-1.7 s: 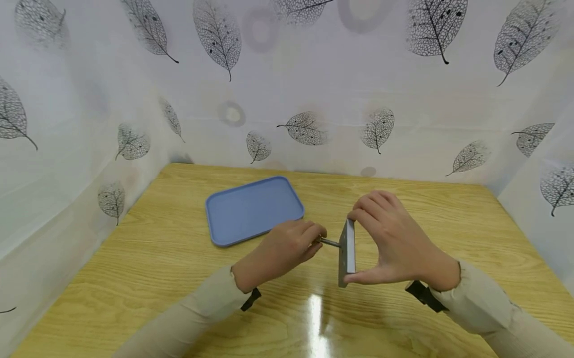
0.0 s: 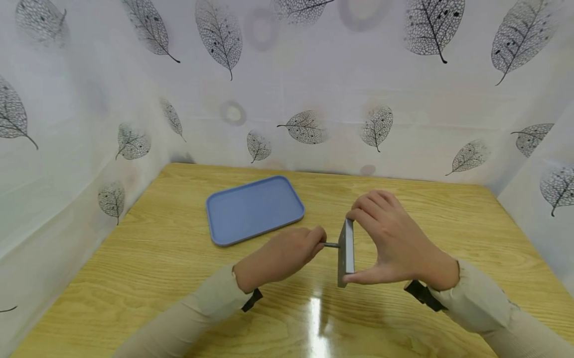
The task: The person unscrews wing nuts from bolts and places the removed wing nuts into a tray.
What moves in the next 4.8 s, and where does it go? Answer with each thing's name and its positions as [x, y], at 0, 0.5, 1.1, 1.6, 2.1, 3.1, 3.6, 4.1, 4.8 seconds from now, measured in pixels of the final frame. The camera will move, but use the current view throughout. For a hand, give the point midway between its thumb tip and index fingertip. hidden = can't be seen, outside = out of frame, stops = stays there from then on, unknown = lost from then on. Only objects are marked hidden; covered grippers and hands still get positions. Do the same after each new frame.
square metal plate with holes and a bolt: [345, 253] [348, 247] [351, 250] [353, 253] [353, 251] stops
left hand: [323, 248] [320, 239] [320, 236] [324, 247] [330, 243] [327, 243] [327, 241] [334, 242] [329, 238]

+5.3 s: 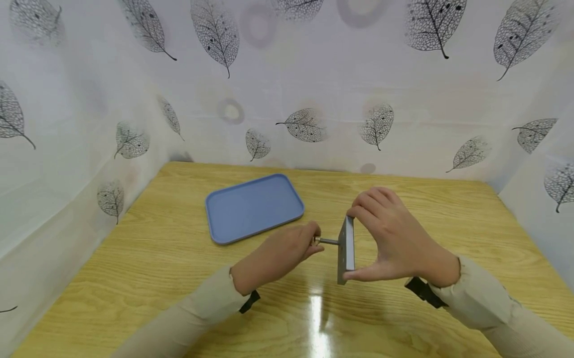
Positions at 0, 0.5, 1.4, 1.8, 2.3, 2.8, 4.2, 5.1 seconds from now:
small metal wing nut: [315, 240] [314, 240] hidden hidden hidden hidden [309, 237] [252, 197]
left hand: [320, 245] [320, 245] [322, 242] [318, 241] [317, 243] [315, 244] [313, 236] [257, 204]

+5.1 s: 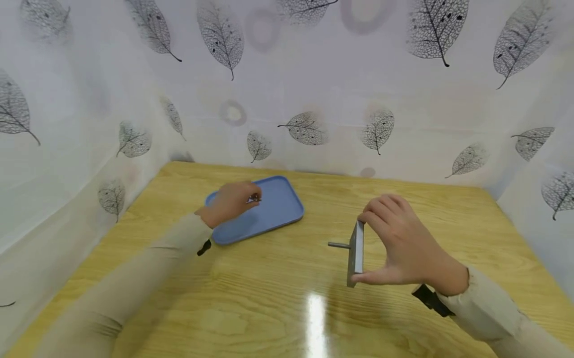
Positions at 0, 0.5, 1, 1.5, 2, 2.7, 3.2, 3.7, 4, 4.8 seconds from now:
square metal plate with holes and a bolt: [355, 254] [357, 253] [358, 252] [359, 251] [359, 251] [358, 249] [357, 249] [356, 246] [354, 242] [345, 238]
small metal wing nut: [254, 198] [233, 193] [227, 193] [227, 194] [229, 200] stops
left hand: [258, 205] [234, 195] [227, 198] [226, 199] [230, 202] [269, 208] [338, 253] [358, 257] [353, 249] [336, 240]

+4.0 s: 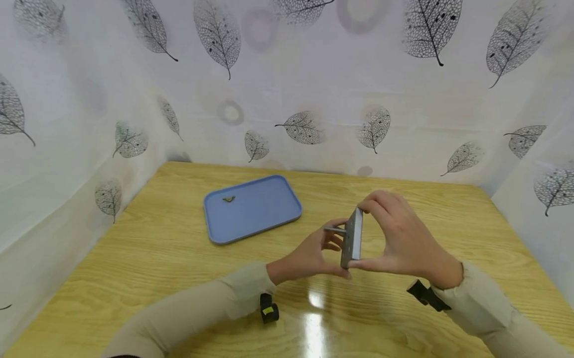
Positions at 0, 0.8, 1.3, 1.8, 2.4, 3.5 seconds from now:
square metal plate with holes and a bolt: [352, 239] [343, 236] [344, 230] [355, 211] [383, 210] [405, 217]
left hand: [351, 247] [334, 237] [336, 227] [348, 210] [375, 209] [397, 217]
right hand: [353, 237] [356, 238] [358, 232] [366, 216] [392, 213] [413, 220]

